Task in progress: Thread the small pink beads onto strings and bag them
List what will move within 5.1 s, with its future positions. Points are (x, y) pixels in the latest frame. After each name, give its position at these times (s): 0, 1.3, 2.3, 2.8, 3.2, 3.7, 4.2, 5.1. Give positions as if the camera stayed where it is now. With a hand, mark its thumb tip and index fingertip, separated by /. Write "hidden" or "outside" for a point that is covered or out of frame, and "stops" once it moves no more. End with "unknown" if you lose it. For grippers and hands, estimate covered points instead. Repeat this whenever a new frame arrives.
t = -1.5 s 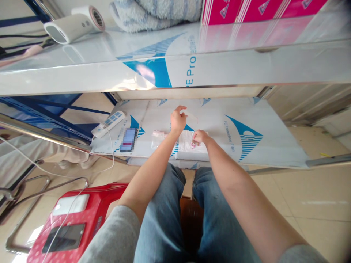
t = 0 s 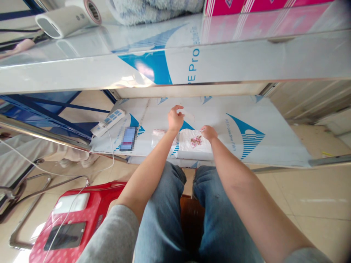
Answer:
small clear zip bag: (186, 119) (157, 122) hidden hidden hidden hidden hidden hidden
small clear zip bag: hidden hidden (169, 138) (168, 136) (168, 135) (168, 136) (171, 135) (191, 127)
left hand: (180, 115)/(184, 109) (154, 119)/(151, 114) (158, 142)/(155, 144) (158, 142)/(156, 136) (157, 143)/(155, 137) (158, 142)/(155, 137) (162, 141)/(157, 137) (191, 117)/(190, 125)
right hand: (202, 132)/(201, 130) (194, 135)/(194, 133) (173, 139)/(175, 137) (172, 134)/(172, 134) (172, 133)/(171, 131) (172, 134)/(173, 135) (178, 130)/(177, 131) (191, 123)/(190, 126)

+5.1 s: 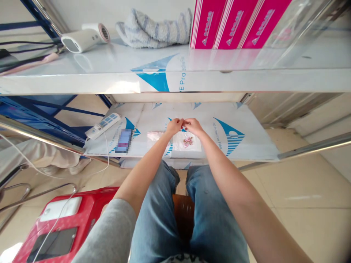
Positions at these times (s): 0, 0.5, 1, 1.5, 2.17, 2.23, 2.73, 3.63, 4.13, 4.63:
small clear zip bag: (183, 128) (185, 129) (187, 130) (187, 130) (185, 131) (185, 131) (187, 129) (185, 123) (187, 119) (192, 112)
left hand: (183, 119)/(182, 126) (186, 123)/(185, 129) (187, 124)/(186, 129) (186, 125)/(186, 129) (184, 127)/(183, 131) (184, 126)/(182, 130) (183, 123)/(182, 129) (179, 119)/(180, 120) (182, 113)/(183, 117) (186, 110)/(189, 114)
right hand: (183, 124)/(182, 127) (185, 127)/(184, 129) (188, 127)/(187, 128) (187, 127)/(187, 128) (188, 127)/(188, 128) (189, 126)/(189, 127) (192, 125)/(189, 122) (190, 116)/(187, 117) (193, 110)/(188, 114) (202, 107)/(195, 107)

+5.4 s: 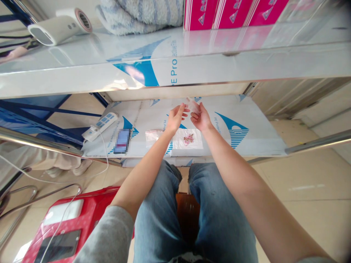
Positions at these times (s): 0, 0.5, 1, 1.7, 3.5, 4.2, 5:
small clear zip bag: (191, 107) (191, 105) (190, 107) (184, 114) (181, 113) (169, 122) (155, 136)
left hand: (183, 102)/(188, 106) (190, 105)/(189, 101) (187, 106)/(186, 101) (175, 104)/(177, 100) (176, 105)/(178, 102) (168, 122)/(167, 119) (150, 139)/(145, 136)
right hand: (199, 100)/(192, 101) (200, 99)/(192, 103) (195, 100)/(189, 106) (191, 114)/(193, 121) (188, 116)/(183, 122) (167, 112)/(169, 116) (163, 137)/(166, 130)

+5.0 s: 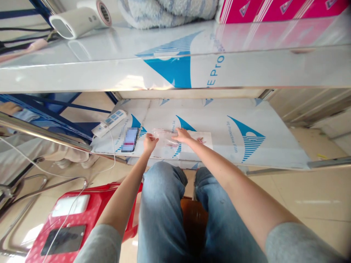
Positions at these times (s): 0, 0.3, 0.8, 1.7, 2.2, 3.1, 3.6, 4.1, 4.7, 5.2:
left hand: (158, 139)/(153, 137) (158, 141)/(153, 137) (156, 141)/(151, 136) (170, 140)/(168, 139) (162, 141)/(161, 136) (158, 141)/(151, 135) (157, 142)/(150, 136) (161, 139)/(153, 130) (186, 128)/(183, 126) (178, 161)/(179, 159)
right hand: (172, 138)/(175, 131) (170, 138)/(174, 135) (172, 141)/(174, 137) (172, 136)/(168, 131) (174, 134)/(172, 130) unknown

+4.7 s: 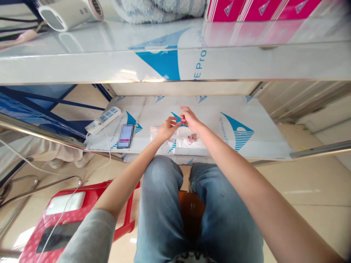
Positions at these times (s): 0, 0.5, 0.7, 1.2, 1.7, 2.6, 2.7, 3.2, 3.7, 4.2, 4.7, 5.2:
small clear zip bag: (182, 130) (183, 133) (182, 134) (186, 124) (190, 126) (190, 128) (191, 128) (192, 129) (191, 128) (195, 128) (193, 131) (190, 125)
left hand: (180, 123)/(178, 121) (173, 155)/(174, 154) (172, 156)/(171, 156) (189, 119)/(187, 118) (192, 120)/(191, 121) (192, 122)/(192, 123) (192, 122)/(192, 124) (192, 124)/(191, 126) (194, 123)/(189, 128) (199, 122)/(195, 127) (192, 126)/(189, 129) (189, 121)/(185, 125)
right hand: (180, 113)/(178, 108) (185, 127)/(183, 126) (183, 129)/(181, 129) (186, 116)/(187, 122) (189, 121)/(190, 124) (189, 124)/(191, 127) (190, 126)/(191, 128) (191, 125)/(191, 129) (192, 129)/(192, 130) (195, 128)/(195, 129) (197, 125)/(198, 129) (195, 122)/(192, 123)

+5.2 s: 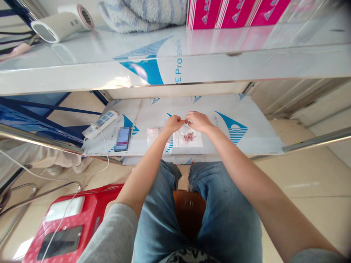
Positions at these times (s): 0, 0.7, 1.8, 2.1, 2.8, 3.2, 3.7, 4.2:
small clear zip bag: (184, 126) (183, 115) (187, 109) (188, 107) (189, 112) (186, 114) (181, 112) (180, 111)
left hand: (183, 122)/(180, 126) (178, 113)/(178, 117) (181, 103)/(183, 103) (181, 104)/(184, 104) (183, 109)/(183, 105) (179, 112)/(183, 108) (171, 108)/(175, 103) (170, 108)/(173, 104)
right hand: (189, 122)/(186, 124) (185, 111)/(182, 114) (196, 101)/(190, 106) (198, 100)/(194, 108) (194, 104)/(195, 113) (193, 106)/(196, 115) (188, 127)/(191, 134) (185, 133)/(186, 134)

